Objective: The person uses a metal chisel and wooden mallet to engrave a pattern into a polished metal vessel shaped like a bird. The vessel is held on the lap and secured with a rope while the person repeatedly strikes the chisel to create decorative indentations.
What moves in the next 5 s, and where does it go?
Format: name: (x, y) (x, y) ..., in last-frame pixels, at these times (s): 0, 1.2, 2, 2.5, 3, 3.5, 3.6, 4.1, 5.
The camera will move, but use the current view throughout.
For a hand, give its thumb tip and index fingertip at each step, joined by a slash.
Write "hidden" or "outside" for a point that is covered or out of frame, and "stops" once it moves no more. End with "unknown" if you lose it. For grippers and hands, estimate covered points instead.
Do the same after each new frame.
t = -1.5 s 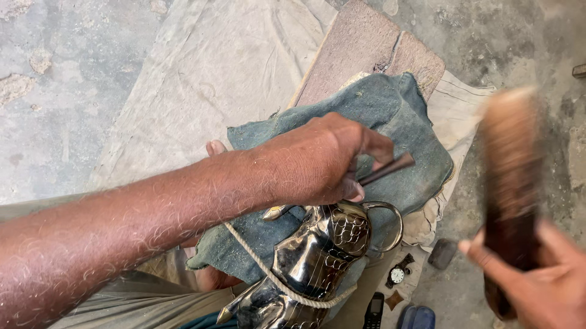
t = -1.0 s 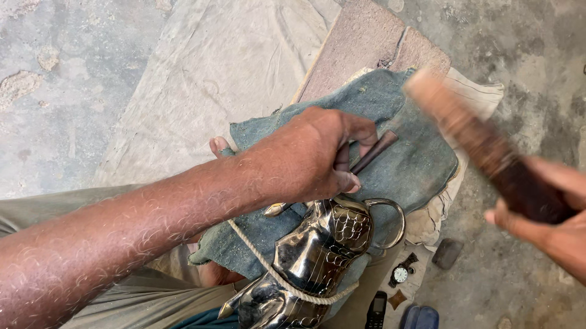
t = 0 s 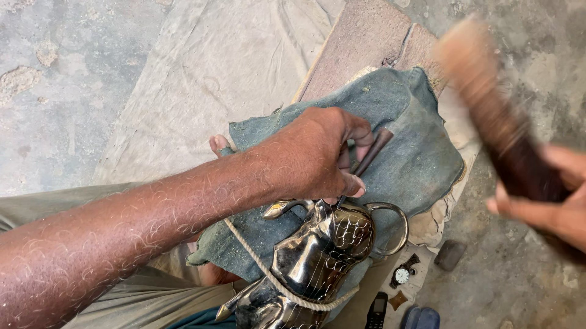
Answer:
metal chisel: (369, 156) (401, 191) (392, 194) (386, 190) (394, 210) (368, 265) (362, 277) outside (416, 276)
wooden mallet stick: (506, 142) (546, 271) (520, 193) (554, 251) (531, 225) (375, 278) (372, 279) (399, 305) (432, 319)
left hand: (359, 193)/(355, 166) (381, 222)/(411, 181) (371, 224)/(394, 178) (372, 223)/(383, 184) (371, 239)/(384, 206) outside outside outside (405, 259)/(453, 275)
right hand: (488, 209)/(494, 179) (489, 285)/(527, 257) (495, 248)/(522, 214) (493, 260)/(512, 252) (490, 280)/(519, 242) (355, 289)/(366, 274) (350, 286)/(362, 272) (374, 318)/(385, 299) outside/(388, 323)

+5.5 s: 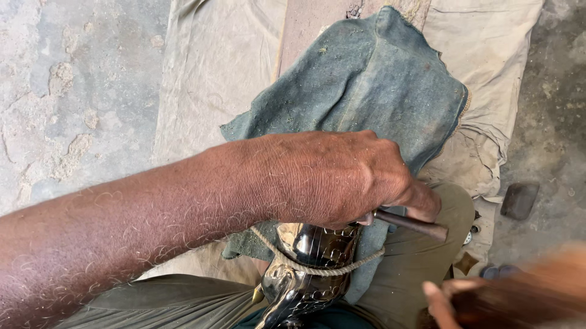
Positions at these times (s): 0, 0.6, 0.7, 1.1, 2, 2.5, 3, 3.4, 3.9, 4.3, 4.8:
metal chisel: (405, 222) (379, 173) (347, 169) (327, 172) (381, 185) (403, 201) (407, 227) (408, 215) (406, 231) (408, 233) (415, 210)
wooden mallet stick: (522, 297) (543, 279) (561, 265) (502, 107) outside (564, 239) (528, 280) (527, 300) (457, 273) (447, 272) (505, 251)
left hand: (385, 198)/(445, 216) (368, 193)/(390, 162) (350, 198)/(347, 161) (342, 203)/(314, 187) (363, 210)/(379, 171) (381, 204)/(422, 180) (393, 209)/(438, 213) (388, 223)/(449, 205) (377, 220)/(441, 225) (405, 198)/(439, 214) (392, 203)/(447, 195)
right hand: (447, 291)/(451, 291) (531, 253)/(546, 245) (548, 243)/(572, 225) (528, 187)/(531, 155) (530, 226)/(555, 175) (484, 268)/(507, 257) (429, 278)/(447, 275) (432, 298)/(451, 295) (418, 289)/(432, 292) (407, 296)/(424, 293) (425, 281)/(439, 273)

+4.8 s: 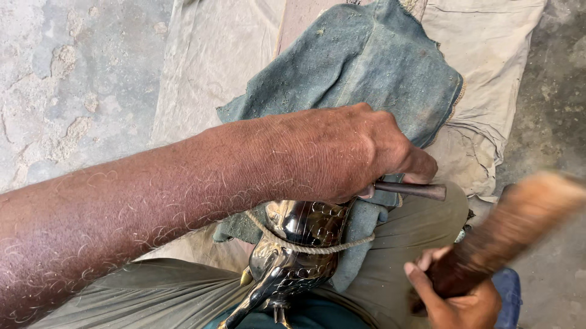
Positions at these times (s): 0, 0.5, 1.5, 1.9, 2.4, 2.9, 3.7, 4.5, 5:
metal chisel: (403, 188) (409, 184) (327, 150) (319, 151) (338, 149) (365, 144) (401, 184) (403, 199) (407, 204)
wooden mallet stick: (494, 242) (466, 202) outside (479, 81) (459, 111) (509, 108) (546, 252) (488, 260) (480, 273)
left hand: (380, 180)/(435, 173) (387, 159)/(422, 170) (341, 177)/(321, 153) (336, 179)/(309, 165) (346, 178)/(326, 154) (356, 180)/(356, 146) (367, 170)/(410, 167) (382, 190)/(434, 185) (399, 177)/(426, 189)
right hand: (414, 271)/(428, 262) (434, 252)/(449, 229) (540, 223)/(562, 192) (553, 172)/(557, 143) (541, 150)/(542, 125) (537, 187)/(541, 167) (469, 258)/(486, 245) (413, 281)/(439, 267) (407, 282)/(418, 286)

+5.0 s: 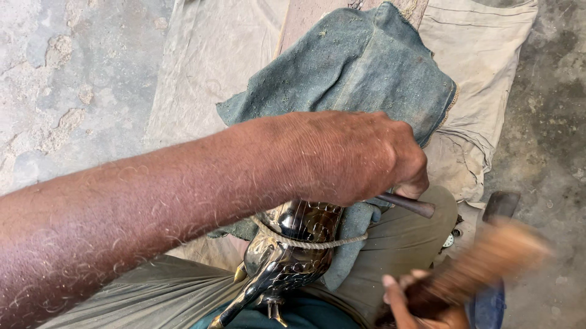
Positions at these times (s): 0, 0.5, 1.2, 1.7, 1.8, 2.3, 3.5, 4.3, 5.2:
metal chisel: (401, 202) (392, 149) (395, 151) (377, 138) (376, 141) (361, 135) (382, 136) (406, 188) (403, 208)
wooden mallet stick: (467, 274) (505, 260) (551, 192) (572, 186) (490, 141) (496, 128) (513, 152) (521, 279) (527, 318)
left hand: (394, 175)/(419, 188) (364, 166)/(403, 126) (369, 173)/(402, 132) (353, 169)/(373, 130) (352, 171)/(372, 132) (355, 170)/(347, 135) (365, 168)/(380, 129) (389, 190)/(442, 171) (395, 185)/(433, 204)
right hand: (397, 283)/(408, 287) (446, 279)/(470, 260) (481, 225)/(495, 212) (529, 182)/(539, 172) (518, 188)/(528, 168) (523, 191)/(542, 177) (523, 226)/(541, 211) (450, 280)/(486, 250) (419, 291)/(426, 292)

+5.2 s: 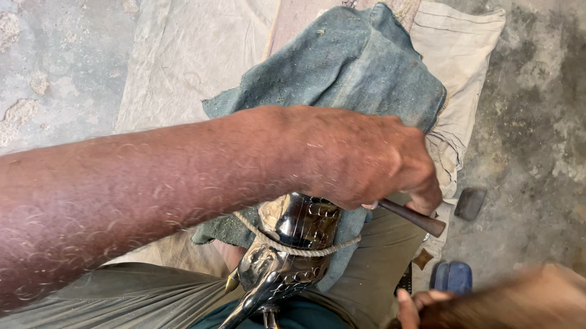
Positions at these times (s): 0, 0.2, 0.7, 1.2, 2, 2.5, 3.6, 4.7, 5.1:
metal chisel: (407, 214) (409, 212) (445, 152) (365, 132) (343, 134) (367, 121) (402, 143) (417, 201) (416, 212)
wooden mallet stick: (499, 306) (462, 279) (502, 284) (519, 126) (577, 44) (503, 63) (476, 147) (467, 284) (481, 302)
left hand: (400, 192)/(435, 210) (402, 178)/(404, 200) (408, 146)/(444, 143) (359, 170)/(364, 122) (360, 168)/(335, 152) (366, 163)/(352, 133) (387, 166)/(410, 125) (400, 181)/(451, 194) (400, 179)/(427, 189)
right hand: (403, 286)/(409, 286) (407, 287)/(416, 290) (442, 274)/(463, 261) (499, 205)/(518, 171) (515, 138)/(508, 114) (518, 146)/(521, 127) (488, 210)/(498, 177) (397, 296)/(426, 285) (394, 293)/(410, 288)

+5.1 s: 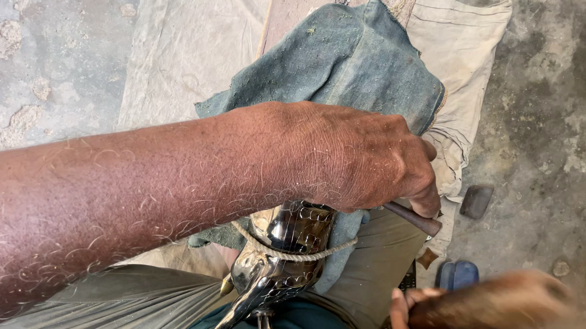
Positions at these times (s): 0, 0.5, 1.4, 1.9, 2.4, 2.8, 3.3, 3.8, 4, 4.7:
metal chisel: (409, 216) (414, 206) (403, 162) (391, 148) (405, 125) (382, 128) (403, 180) (415, 199) (411, 208) (405, 152)
wooden mallet stick: (485, 304) (439, 262) (500, 213) (481, 180) (528, 250) (513, 188) (507, 218) (471, 267) (429, 260) (445, 237)
left hand: (392, 181)/(421, 191) (387, 175)/(395, 174) (356, 174)/(416, 145) (372, 172)/(404, 125) (374, 159)/(404, 115) (362, 163)/(379, 120) (379, 174)/(429, 162) (378, 168)/(392, 168) (382, 162)/(388, 161) (380, 154)/(418, 137)
right hand: (396, 295)/(412, 290) (398, 290)/(413, 284) (444, 262)/(455, 245) (471, 224)/(485, 205) (510, 212)/(523, 199) (476, 235)/(489, 192) (433, 268)/(465, 236) (383, 279)/(408, 268) (377, 278)/(404, 268) (391, 257)/(416, 239)

